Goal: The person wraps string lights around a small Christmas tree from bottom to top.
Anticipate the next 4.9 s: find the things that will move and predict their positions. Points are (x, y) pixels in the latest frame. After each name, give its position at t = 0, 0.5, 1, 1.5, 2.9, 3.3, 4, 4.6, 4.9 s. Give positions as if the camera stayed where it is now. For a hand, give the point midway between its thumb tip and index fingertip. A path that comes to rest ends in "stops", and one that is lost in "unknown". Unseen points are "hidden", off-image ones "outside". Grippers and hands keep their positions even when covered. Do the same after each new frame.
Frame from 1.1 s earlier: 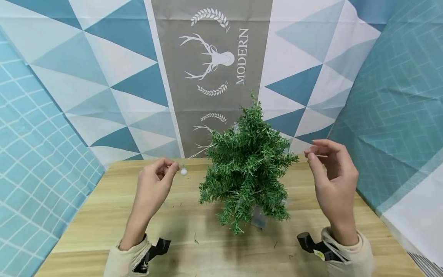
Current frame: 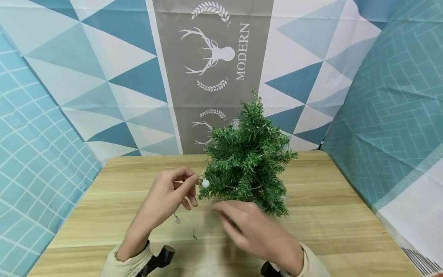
string lights with ball and star bulbs: (206, 182) (220, 182) (227, 186) (238, 188) (275, 166) (276, 164) (280, 141) (263, 116) (245, 107)
left hand: (196, 182) (210, 187) (215, 190) (229, 184) (239, 205) (236, 206) (237, 209) (200, 154) (209, 108)
right hand: (209, 216) (204, 229) (222, 215) (245, 200) (308, 149) (305, 148) (287, 127) (262, 105) (256, 98)

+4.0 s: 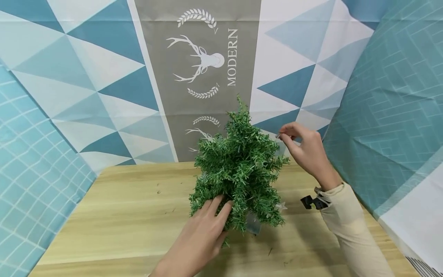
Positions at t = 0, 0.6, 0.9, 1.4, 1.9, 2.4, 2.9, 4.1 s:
string lights with ball and star bulbs: (271, 148) (252, 123) (233, 113) (224, 123) (214, 128) (218, 151) (235, 164) hidden
left hand: (227, 220) (181, 166) (194, 117) (217, 122) (205, 131) (216, 154) (235, 165) unknown
right hand: (278, 134) (250, 112) (244, 104) (242, 109) (248, 101) (246, 126) (232, 164) unknown

